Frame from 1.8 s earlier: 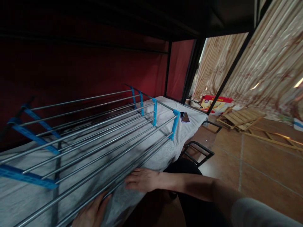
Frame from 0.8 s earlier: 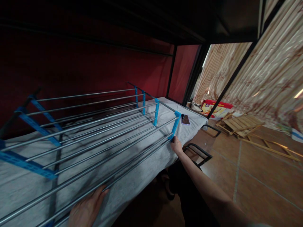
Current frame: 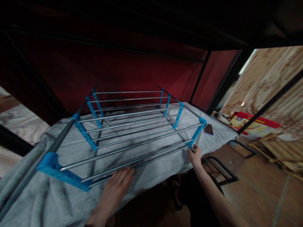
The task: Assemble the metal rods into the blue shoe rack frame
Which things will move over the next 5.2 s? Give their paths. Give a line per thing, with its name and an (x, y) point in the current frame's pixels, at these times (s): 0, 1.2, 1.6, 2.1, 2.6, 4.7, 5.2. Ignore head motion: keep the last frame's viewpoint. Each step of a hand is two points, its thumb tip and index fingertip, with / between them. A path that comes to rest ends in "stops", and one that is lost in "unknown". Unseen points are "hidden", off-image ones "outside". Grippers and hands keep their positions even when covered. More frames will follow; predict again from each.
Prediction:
blue and metal shoe rack frame: (133, 129) (126, 130) (125, 130) (125, 130) (126, 130) (143, 120) (147, 119)
left hand: (130, 180)/(134, 172) (56, 175)/(66, 164) (56, 175)/(69, 168) stops
right hand: (189, 150)/(190, 147) (126, 152)/(118, 150) (125, 152)/(119, 149) (126, 151)/(119, 149) (126, 151)/(118, 149) (172, 135)/(169, 136) (209, 117)/(206, 117)

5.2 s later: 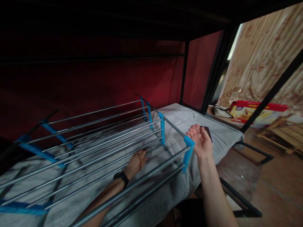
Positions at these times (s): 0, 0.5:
blue and metal shoe rack frame: (113, 151) (116, 145)
right hand: (200, 130)/(195, 130) (164, 146)/(159, 143)

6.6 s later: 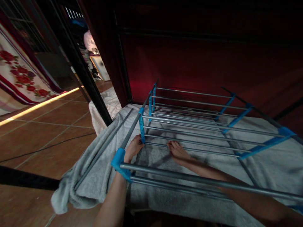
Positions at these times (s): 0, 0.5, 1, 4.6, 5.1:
blue and metal shoe rack frame: (194, 134) (191, 133) (192, 133) (211, 151) (211, 151)
right hand: (171, 151)/(166, 148) (164, 146)/(164, 146) (164, 146)/(164, 147) outside outside

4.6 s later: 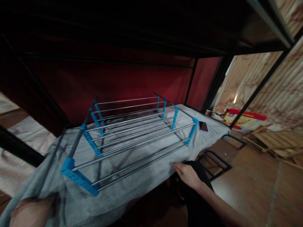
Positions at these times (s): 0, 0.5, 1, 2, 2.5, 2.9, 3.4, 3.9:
loose metal rod: hidden hidden (112, 156) (159, 160) (155, 170) (153, 169) stops
right hand: (176, 169)/(171, 168) (177, 170)/(172, 169) (179, 168)/(174, 168) (188, 144)/(188, 142) (191, 148)/(192, 146) (186, 152)/(185, 148) (185, 153)/(184, 150) (187, 151)/(186, 148)

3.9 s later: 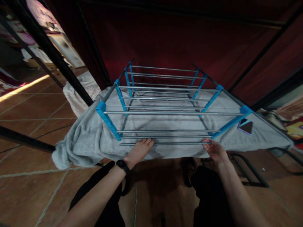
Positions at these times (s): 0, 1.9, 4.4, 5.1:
loose metal rod: (166, 144) (170, 144) (176, 142) (176, 142)
left hand: (148, 146)/(154, 144) (137, 145)/(135, 146) (145, 144)/(140, 150) (147, 145)/(143, 147)
right hand: (209, 142)/(210, 139) (219, 141)/(220, 139) (225, 137)/(227, 138) (226, 137)/(226, 138)

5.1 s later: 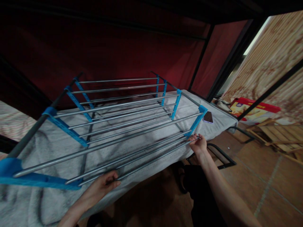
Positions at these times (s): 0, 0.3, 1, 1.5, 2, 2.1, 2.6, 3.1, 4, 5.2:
loose metal rod: (155, 159) (155, 158) (151, 161) (137, 170) (131, 172) (129, 173) (134, 168) (135, 167) (137, 166) (153, 157)
left hand: (121, 181)/(116, 184) (121, 179)/(115, 187) (130, 177)/(126, 180) (138, 173)/(139, 170) (140, 169)/(142, 165) (140, 169)/(141, 165) (134, 169)/(135, 167) (129, 173)/(129, 172) (128, 174)/(128, 172) (124, 174)/(124, 173)
right hand: (197, 135)/(198, 136) (198, 134)/(198, 136) (194, 133)/(196, 136) (181, 138)/(183, 137) (168, 146)/(166, 146) (166, 149)/(164, 149) (168, 146)/(167, 145) (173, 142)/(172, 142) (173, 143)/(173, 142) (183, 137)/(184, 137)

